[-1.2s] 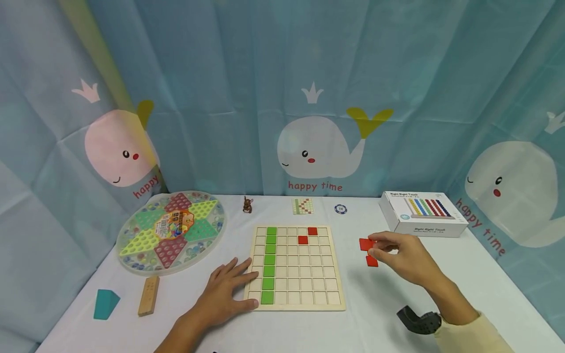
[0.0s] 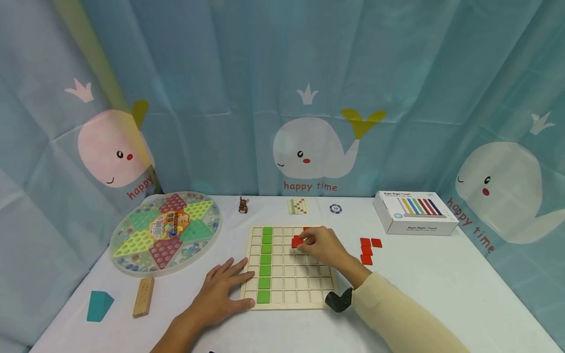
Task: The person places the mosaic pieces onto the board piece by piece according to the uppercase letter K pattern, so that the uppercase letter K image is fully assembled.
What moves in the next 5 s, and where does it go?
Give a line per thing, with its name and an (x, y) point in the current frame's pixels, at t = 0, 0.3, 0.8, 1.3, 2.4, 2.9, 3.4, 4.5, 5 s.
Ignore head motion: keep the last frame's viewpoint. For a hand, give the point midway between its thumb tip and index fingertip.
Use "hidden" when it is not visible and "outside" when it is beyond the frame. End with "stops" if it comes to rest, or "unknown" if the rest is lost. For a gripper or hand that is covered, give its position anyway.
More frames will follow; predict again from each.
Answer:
red square mosaic tile: (366, 260) (366, 260) (366, 260) (366, 260) (366, 260) (366, 260) (367, 265) (352, 246) (319, 243)
right hand: (292, 246) (288, 249) (284, 251) (293, 238) (364, 251) (362, 263) (363, 268) (348, 251) (313, 248)

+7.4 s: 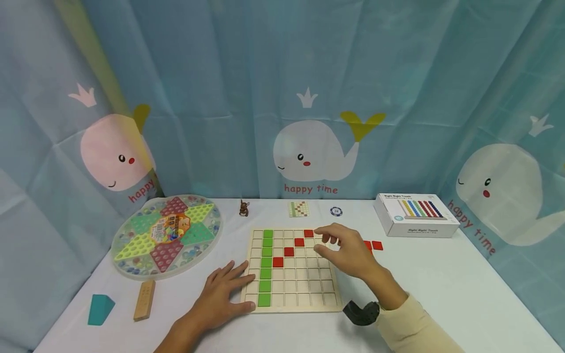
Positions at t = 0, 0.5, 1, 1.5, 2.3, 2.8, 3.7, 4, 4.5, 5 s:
red square mosaic tile: (377, 245) (377, 245) (377, 245) (377, 244) (380, 237) (369, 232) (307, 260) (296, 266) (290, 273) (290, 273)
right hand: (309, 244) (358, 231) (374, 240) (376, 249) (380, 241) (368, 237) (303, 265) (291, 270) (285, 276) (301, 257)

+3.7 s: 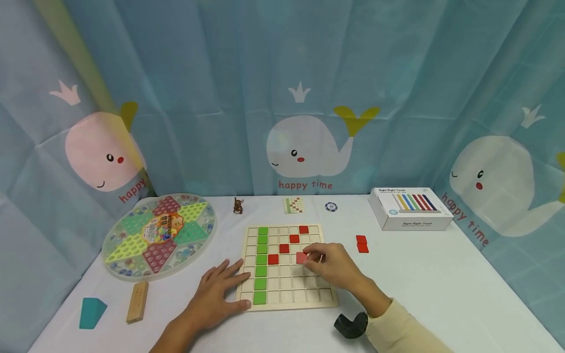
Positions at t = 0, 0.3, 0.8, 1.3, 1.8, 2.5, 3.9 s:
red square mosaic tile: (302, 258) (291, 263) (286, 270) stops
right hand: (298, 263) (287, 268) (281, 273) (296, 254) (340, 233) (362, 242) (360, 255)

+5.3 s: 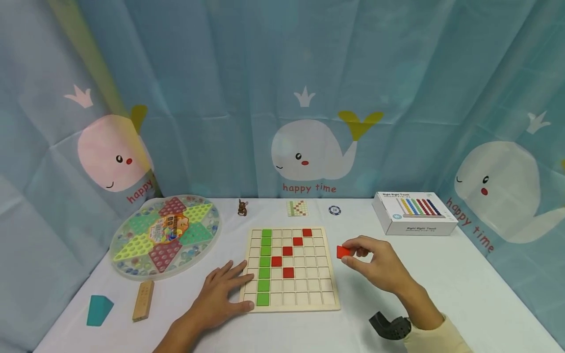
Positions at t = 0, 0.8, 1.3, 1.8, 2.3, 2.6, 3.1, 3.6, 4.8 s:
red square mosaic tile: (344, 252) (306, 273) (302, 283) stops
red square mosaic tile: (365, 243) (365, 243) (365, 243) (365, 243) (365, 243) (365, 243) (364, 244) (371, 244) (350, 267)
right hand: (337, 258) (299, 278) (294, 288) (309, 265) (344, 239) (356, 237) (359, 247) (367, 248) (344, 272)

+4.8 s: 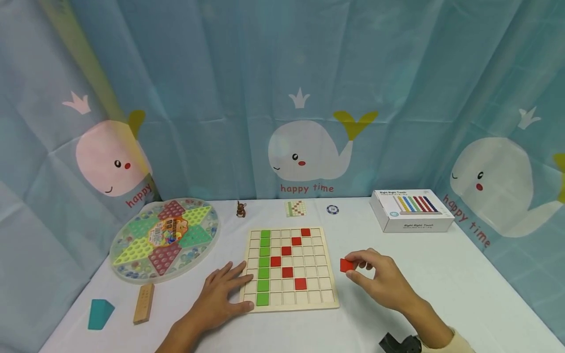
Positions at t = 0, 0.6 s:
red square mosaic tile: (347, 265) (323, 285)
right hand: (342, 270) (316, 291)

